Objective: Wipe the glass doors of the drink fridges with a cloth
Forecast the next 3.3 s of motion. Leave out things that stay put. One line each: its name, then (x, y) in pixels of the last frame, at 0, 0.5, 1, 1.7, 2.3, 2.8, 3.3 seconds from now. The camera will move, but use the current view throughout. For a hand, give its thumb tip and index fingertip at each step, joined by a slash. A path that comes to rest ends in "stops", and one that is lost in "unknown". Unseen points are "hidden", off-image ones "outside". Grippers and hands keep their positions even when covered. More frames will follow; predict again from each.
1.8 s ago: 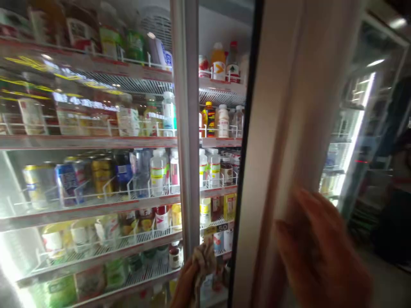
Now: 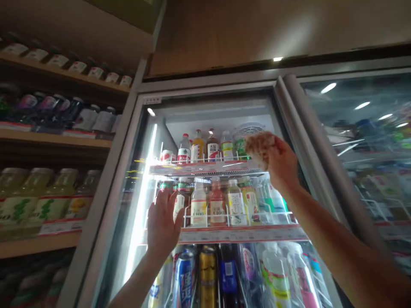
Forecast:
beige patterned cloth: (259, 147) (224, 180) (218, 180) (244, 167) (197, 173) (240, 165) (239, 170)
left hand: (183, 208)/(179, 190) (210, 172)/(208, 165) (217, 179)/(217, 183) (178, 195)/(174, 178) (164, 193)/(160, 175) (161, 194)/(159, 177) (159, 200)/(156, 182)
right hand: (262, 150)/(258, 138) (237, 165)/(235, 162) (226, 190)/(224, 175) (241, 172)/(240, 157) (210, 168)/(205, 158) (225, 174)/(221, 162) (238, 180)/(233, 168)

